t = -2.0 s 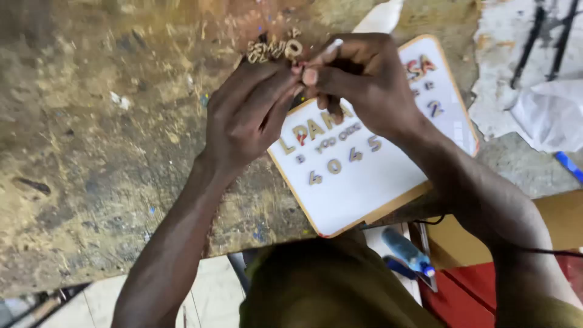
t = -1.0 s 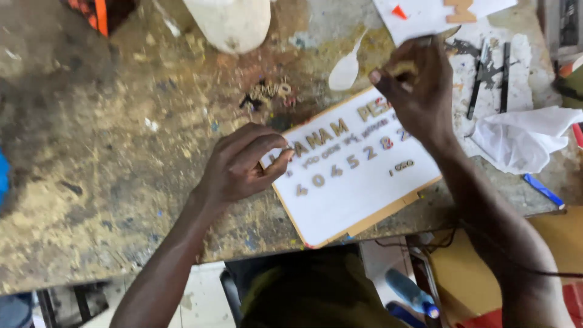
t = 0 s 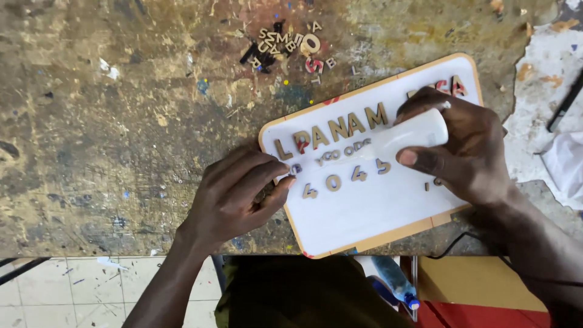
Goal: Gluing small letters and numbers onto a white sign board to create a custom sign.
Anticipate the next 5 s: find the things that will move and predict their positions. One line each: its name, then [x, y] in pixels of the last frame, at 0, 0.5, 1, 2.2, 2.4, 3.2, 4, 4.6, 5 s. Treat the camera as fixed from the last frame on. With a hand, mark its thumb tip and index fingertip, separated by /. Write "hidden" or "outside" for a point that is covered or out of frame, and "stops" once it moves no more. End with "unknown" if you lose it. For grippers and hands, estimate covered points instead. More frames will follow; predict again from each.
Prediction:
white plastic glue bottle: [408, 136] [395, 146] [392, 149] [398, 149] [397, 148] [434, 66] [393, 41] stops
small cut-out letter U: [291, 172] [291, 171] [290, 170] [290, 169] [291, 168] [296, 173] [301, 180] [306, 188] [305, 186]
left hand: [290, 182]/[284, 171] [289, 179]/[283, 169] [288, 176]/[282, 168] [290, 175]/[282, 168] [290, 176]/[282, 168] [294, 178]/[287, 175] [295, 185]/[291, 178] [297, 192]/[299, 187] [300, 191]/[289, 170]
right hand: [400, 156]/[401, 123] [382, 166]/[388, 131] [380, 168]/[385, 133] [383, 169]/[390, 132] [384, 169]/[390, 129] [415, 89]/[444, 47] [316, 189]/[308, 175] [311, 188]/[309, 176] [318, 192]/[307, 186]

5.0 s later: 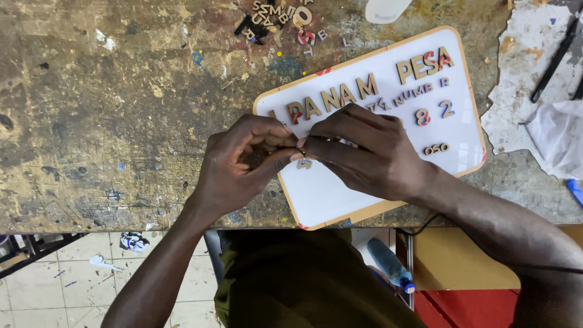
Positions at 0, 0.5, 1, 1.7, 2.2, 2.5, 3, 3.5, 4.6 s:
small cut-out letter U: [302, 149] [308, 138] [299, 136] stops
left hand: [297, 157]/[286, 135] [275, 135]/[273, 130] [271, 124]/[270, 121] [270, 125]/[270, 122] [271, 125]/[272, 122] [272, 124]/[272, 121] [271, 124]/[271, 123] stops
right hand: [314, 153]/[303, 146] [310, 140]/[308, 133] [298, 132]/[299, 129] [297, 135]/[298, 129] [297, 136]/[296, 129] [296, 136]/[297, 129] [296, 136]/[297, 128] [296, 136]/[297, 129] [315, 127]/[322, 123]

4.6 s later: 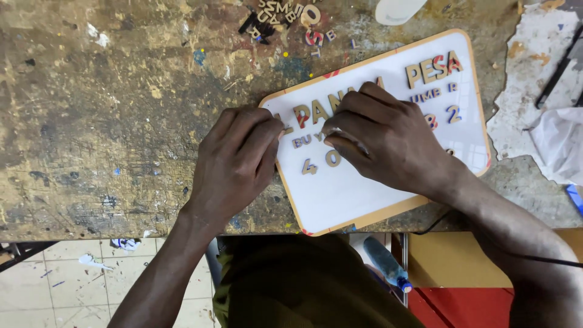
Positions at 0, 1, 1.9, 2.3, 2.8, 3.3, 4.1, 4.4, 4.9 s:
small cut-out letter Y: [320, 138] [358, 110] [369, 105] [372, 106] [368, 110] [369, 121] [379, 121] stops
left hand: [274, 129]/[277, 127] [332, 132]/[333, 124] [356, 108]/[374, 102] [358, 102]/[379, 97] [357, 110]/[372, 110] [357, 121]/[373, 123] [371, 120]/[382, 119] [375, 126]/[388, 116] [363, 125]/[380, 133]
right hand: [323, 132]/[329, 128] [367, 111]/[369, 106] [389, 104]/[382, 111] [390, 103]/[382, 112] [384, 109]/[377, 114] [381, 120]/[379, 127] [392, 114]/[389, 123] [399, 113]/[388, 120] [398, 114]/[385, 120]

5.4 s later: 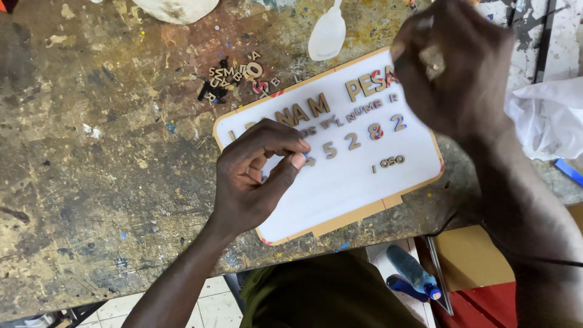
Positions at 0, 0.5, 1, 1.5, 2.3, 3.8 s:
white plastic glue bottle: [327, 36] [327, 36] [327, 36] [327, 36] [330, 41] [334, 102]
small cut-out letter Y: [305, 153] [305, 138] [310, 140] [311, 144] [239, 154] [231, 141]
left hand: [300, 156]/[303, 153] [300, 146]/[300, 135] [303, 148]/[305, 137] [306, 150]/[304, 143] [236, 161]/[230, 150] [225, 143]/[223, 142]
right hand: [411, 48]/[406, 53] [356, 76]/[354, 86] [312, 142]/[316, 142] [316, 144]/[317, 145] [342, 40]/[348, 21] [329, 121]/[331, 90]

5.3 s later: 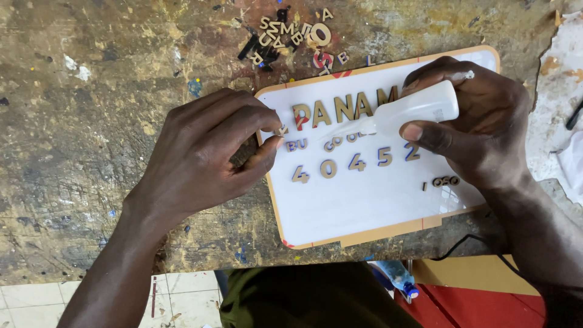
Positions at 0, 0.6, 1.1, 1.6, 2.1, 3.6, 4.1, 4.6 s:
white plastic glue bottle: [415, 108] [420, 105] [491, 35] [482, 17] [472, 27] stops
small cut-out letter Y: [282, 131] [283, 131] [292, 143] [291, 150] [295, 151] [317, 145] [310, 144] [308, 145]
left hand: [276, 131]/[272, 128] [276, 129]/[274, 130] [287, 144]/[285, 140] [291, 154]/[286, 147] [286, 157]/[294, 146] [283, 129]/[283, 113] [287, 129]/[284, 118] [296, 133]/[290, 125]
right hand: [402, 128]/[412, 89] [405, 124]/[416, 90] [455, 62]/outside [454, 16]/[494, 1] [560, 6]/outside [326, 136]/[327, 130] [316, 134]/[324, 132] [315, 133]/[321, 134]

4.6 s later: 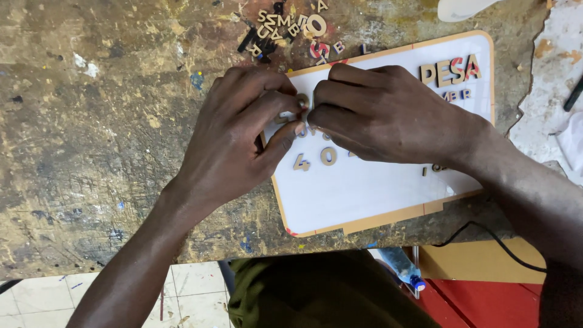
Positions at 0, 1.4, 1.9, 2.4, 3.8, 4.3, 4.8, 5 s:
left hand: [300, 116]/[294, 109] [303, 135]/[295, 121] [310, 130]/[303, 126] [312, 128]/[311, 123] [308, 129]/[310, 123] [309, 129]/[310, 122] [301, 132]/[309, 123] [298, 133]/[309, 124]
right hand: [319, 117]/[324, 118] [319, 116]/[329, 118] [326, 110]/[338, 104] [321, 112]/[328, 105] [318, 112]/[331, 108] [317, 109]/[330, 107] [316, 112]/[329, 106] [319, 111]/[322, 109]

